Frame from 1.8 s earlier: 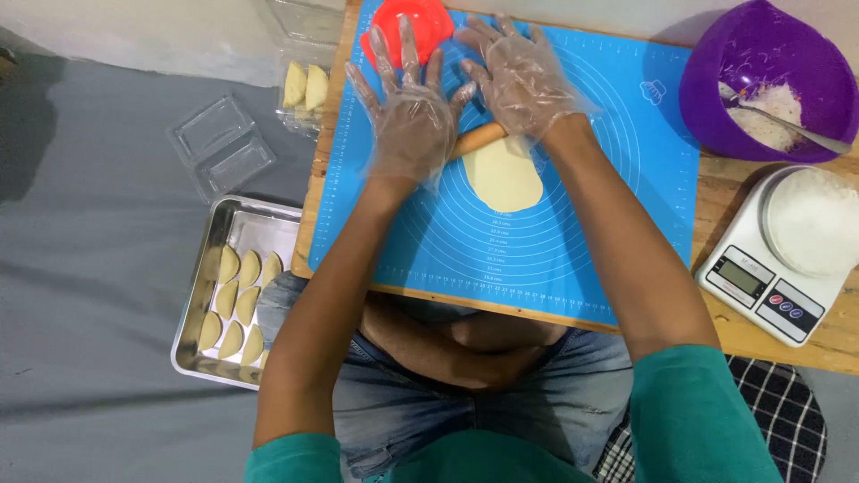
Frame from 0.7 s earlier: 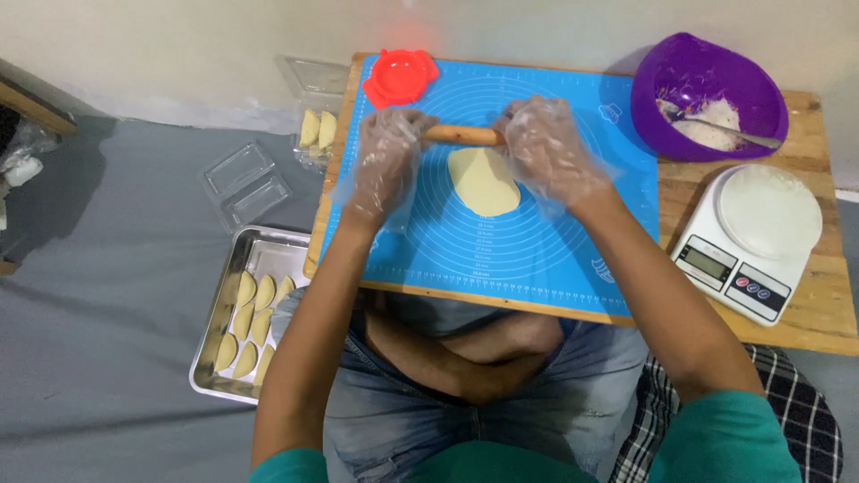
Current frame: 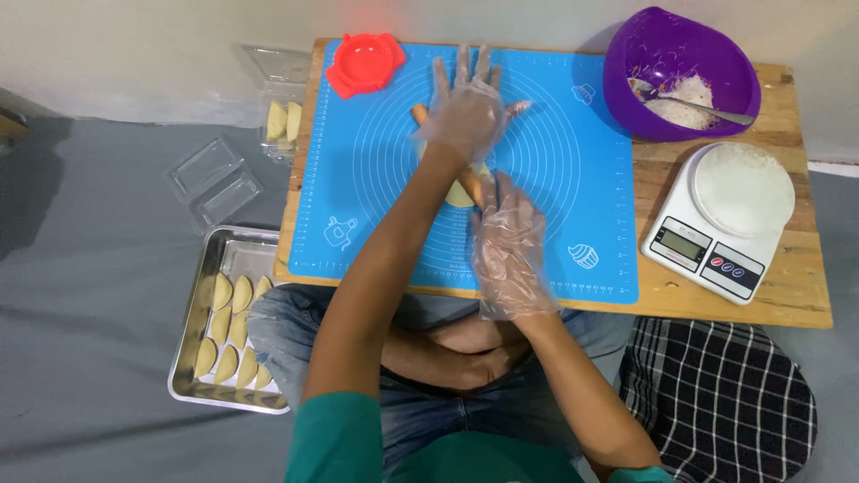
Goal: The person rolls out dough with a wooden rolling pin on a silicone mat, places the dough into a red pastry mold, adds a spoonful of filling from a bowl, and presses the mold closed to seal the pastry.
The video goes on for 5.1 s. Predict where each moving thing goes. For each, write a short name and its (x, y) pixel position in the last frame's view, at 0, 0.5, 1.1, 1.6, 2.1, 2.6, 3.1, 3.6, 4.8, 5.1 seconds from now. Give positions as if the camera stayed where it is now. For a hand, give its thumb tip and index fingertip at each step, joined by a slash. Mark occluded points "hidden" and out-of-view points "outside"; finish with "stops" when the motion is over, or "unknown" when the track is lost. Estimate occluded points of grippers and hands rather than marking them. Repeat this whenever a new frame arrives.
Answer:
wooden rolling pin: (455, 161) (440, 163) (430, 164) (424, 174) (423, 204) (421, 187) (472, 187) (489, 193) (507, 154) (512, 147)
left hand: (523, 102)/(496, 59) (510, 122)/(493, 77) (493, 136)/(482, 88) (480, 144)/(471, 95) (442, 152)/(429, 123) (416, 145)/(413, 128) (488, 148)/(485, 109) (527, 140)/(522, 97) (520, 74)/(548, 51) (417, 59)/(437, 40)
right hand: (475, 211)/(488, 173) (423, 242)/(467, 184) (406, 259)/(450, 197) (396, 273)/(438, 211) (402, 277)/(414, 236) (453, 243)/(445, 216) (495, 211)/(499, 189) (571, 191)/(570, 164) (526, 200)/(535, 171) (537, 184)/(541, 147)

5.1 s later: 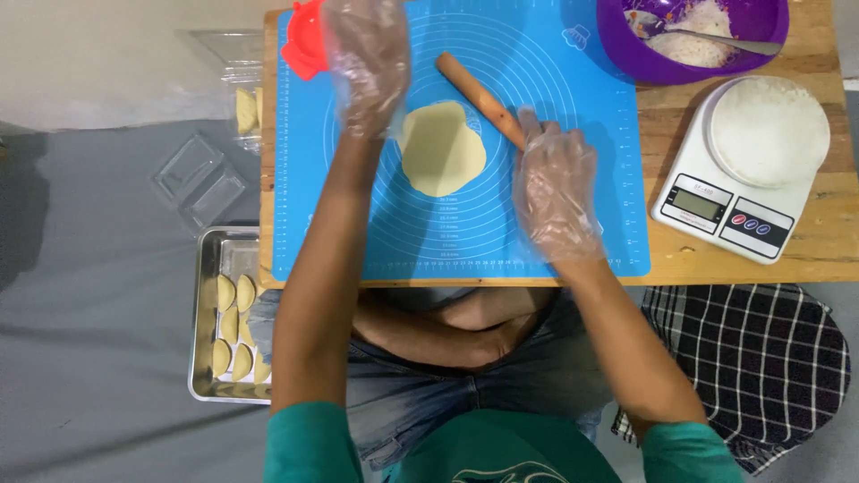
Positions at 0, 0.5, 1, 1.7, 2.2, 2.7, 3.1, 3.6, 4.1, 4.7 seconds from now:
wooden rolling pin: (493, 110) (443, 148) (449, 135) (441, 102) (436, 80) (428, 103) (432, 125) (418, 105) (406, 89) (401, 75)
left hand: (370, 19)/outside (421, 105)/(391, 66) (433, 100)/(402, 48) (429, 35)/outside outside/(387, 13) (395, 45)/(366, 24) (420, 111)/(376, 77) (409, 69)/(372, 20) (397, 40)/(354, 8) (376, 100)/(349, 108)
right hand: (524, 149)/(525, 107) (485, 152)/(455, 136) (442, 113)/(454, 64) (438, 52)/(448, 13) (466, 16)/(484, 22) (449, 88)/(438, 86) (454, 45)/(426, 51) (409, 61)/(404, 17) (392, 26)/outside (438, 65)/(422, 46)

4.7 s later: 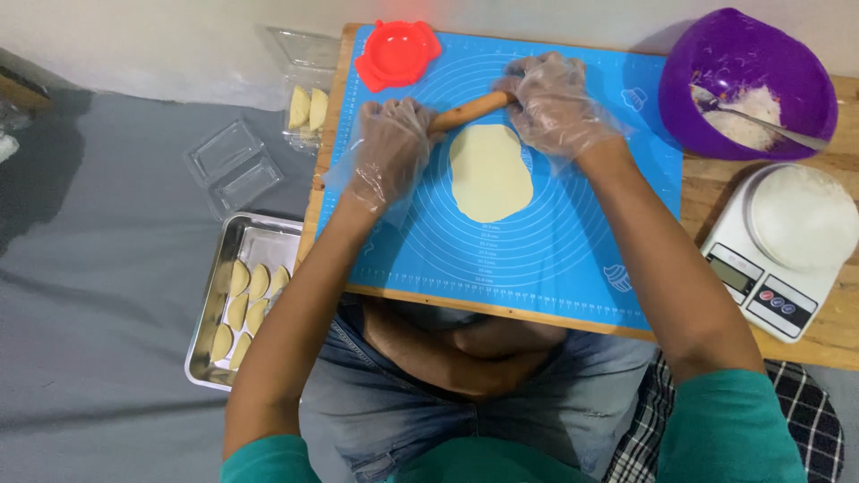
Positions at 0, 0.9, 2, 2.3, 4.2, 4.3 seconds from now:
wooden rolling pin: (470, 110) (516, 202) (487, 170) (482, 176) (439, 156) (437, 155)
left hand: (442, 129)/(414, 131) (582, 115)/(549, 77) (480, 207)/(469, 178) (478, 212)/(457, 194) (428, 129)/(376, 94) (426, 132)/(379, 103)
right hand: (506, 107)/(493, 87) (531, 264)/(536, 237) (512, 98)/(503, 97) (476, 115)/(490, 111) unknown

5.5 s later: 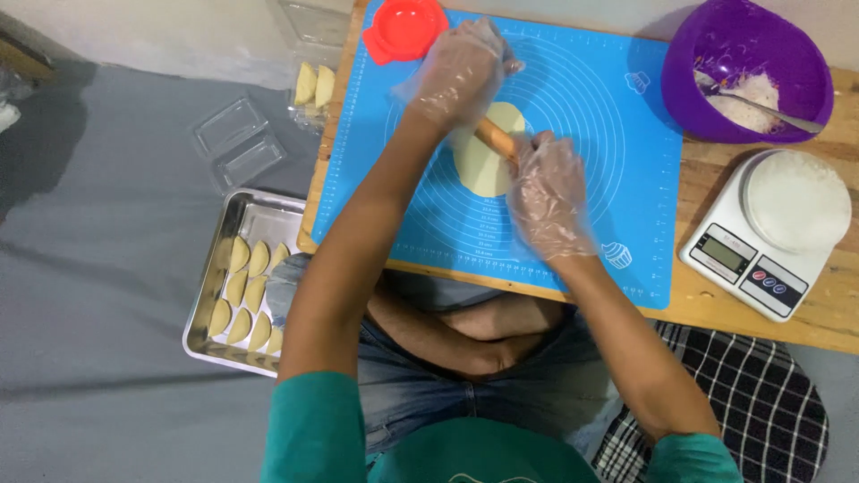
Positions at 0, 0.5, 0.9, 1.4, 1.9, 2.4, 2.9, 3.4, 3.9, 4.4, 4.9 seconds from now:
wooden rolling pin: (489, 133) (479, 140) (468, 152) (465, 174) (504, 150) (491, 156) (479, 173) (463, 188) (449, 189) (496, 155) (495, 172)
left hand: (520, 65)/(494, 59) (519, 69)/(505, 22) (502, 93)/(489, 46) (479, 106)/(470, 64) (550, 80)/(536, 51) (546, 105)/(536, 57) (519, 126)/(516, 79) (491, 143)/(490, 98) (471, 106)/(463, 99) (518, 113)/(495, 57) (503, 140)/(490, 95)
right hand: (514, 145)/(516, 149) (511, 153)/(498, 135) (500, 173)/(481, 156) (496, 204)/(488, 180) (532, 184)/(533, 162) (523, 193)/(513, 169) (513, 222)/(500, 194) (500, 240)/(483, 215) (485, 218)/(472, 207) (536, 162)/(517, 143) (539, 187)/(520, 167)

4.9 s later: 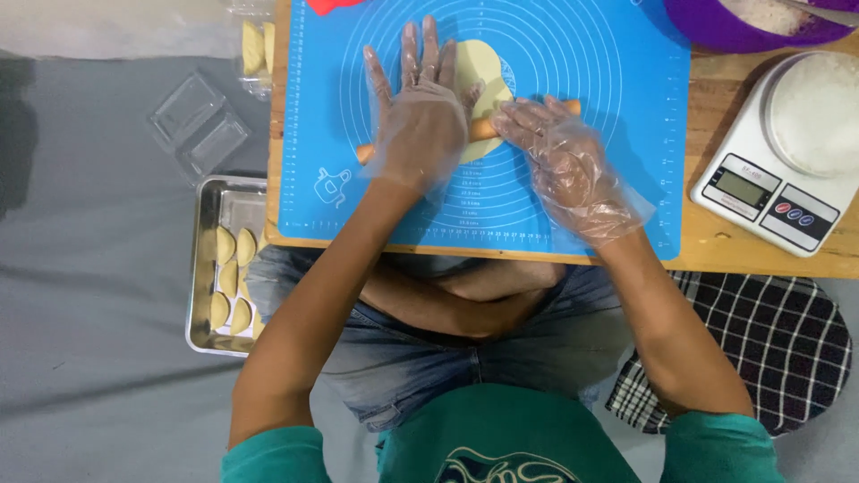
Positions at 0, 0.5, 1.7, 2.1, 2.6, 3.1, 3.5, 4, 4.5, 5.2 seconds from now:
wooden rolling pin: (470, 130) (472, 155) (464, 109) (467, 123) (485, 144) (503, 169) (545, 154) (490, 115) (493, 124) (537, 106)
left hand: (475, 90)/(453, 35) (471, 134)/(449, 80) (436, 92)/(404, 47) (463, 117)/(416, 75) (513, 159)/(452, 112) (497, 214)/(495, 167) (522, 222)/(515, 200) (493, 175)/(486, 151) (533, 71)/(527, 13) (603, 35)/outside
right hand: (522, 141)/(496, 122) (532, 166)/(501, 147) (464, 8)/outside (411, 50)/(406, 5) (443, 91)/(430, 39) (498, 108)/(491, 56) (523, 181)/(541, 185) (521, 175)/(511, 143) (519, 168)/(520, 123) (555, 134)/(573, 109)

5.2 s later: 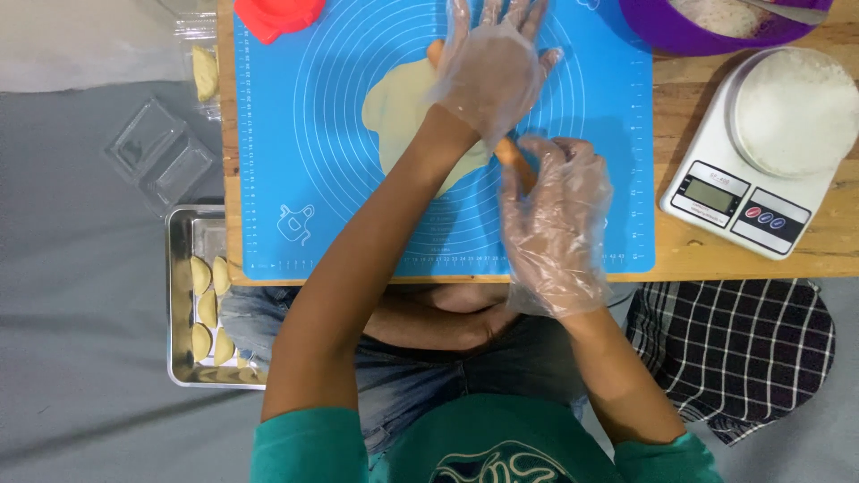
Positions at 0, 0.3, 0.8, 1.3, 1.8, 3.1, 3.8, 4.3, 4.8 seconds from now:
wooden rolling pin: (493, 129) (497, 111) (434, 130) (446, 120) (468, 95) (445, 120) (419, 74) (402, 44) (406, 41)
left hand: (556, 49)/outside (513, 28)/outside (418, 30)/outside (473, 49)/outside (510, 18)/outside (409, 77)/(377, 28) (401, 6)/outside outside (351, 107)/(342, 129)
right hand: (509, 164)/(525, 137) (529, 142)/(528, 139) (471, 145)/(469, 135) (444, 147)/(482, 79) (460, 96)/(484, 70) (433, 128)/(426, 118) (401, 14)/outside outside (446, 22)/(445, 40)

